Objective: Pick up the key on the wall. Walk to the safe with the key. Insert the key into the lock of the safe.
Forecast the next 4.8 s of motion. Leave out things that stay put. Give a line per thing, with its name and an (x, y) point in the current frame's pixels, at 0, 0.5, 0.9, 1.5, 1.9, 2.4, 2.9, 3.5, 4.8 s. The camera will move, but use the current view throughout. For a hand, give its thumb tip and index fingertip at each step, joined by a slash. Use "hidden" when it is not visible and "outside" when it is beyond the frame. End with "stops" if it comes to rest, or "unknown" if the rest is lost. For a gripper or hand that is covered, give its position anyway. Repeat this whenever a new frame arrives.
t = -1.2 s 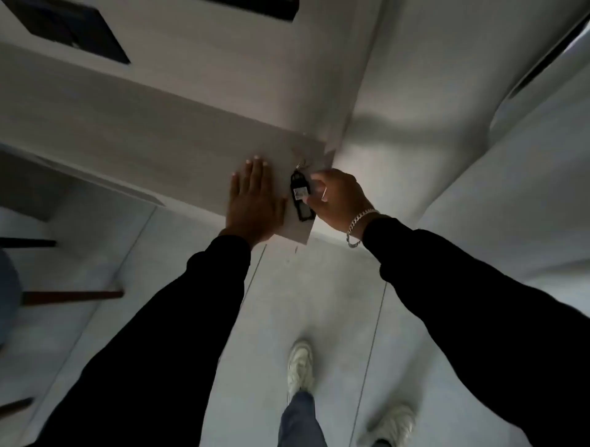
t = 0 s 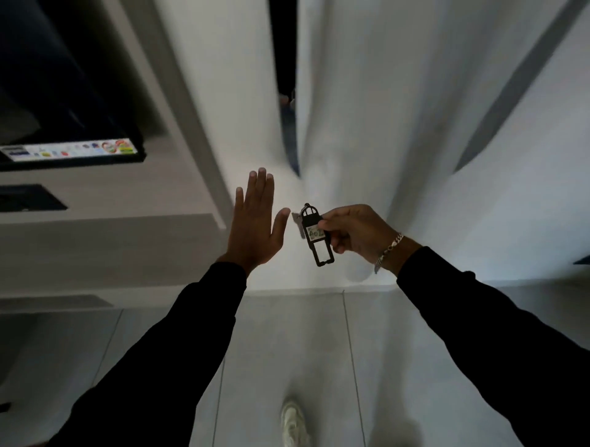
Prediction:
key with black numbered fob: (315, 233) (558, 209) outside outside outside outside outside outside outside
left hand: (283, 209)/(268, 179) (493, 155)/(467, 108) outside outside outside outside outside outside outside
right hand: (320, 228)/(317, 226) (569, 194)/(565, 200) outside outside outside outside outside outside outside

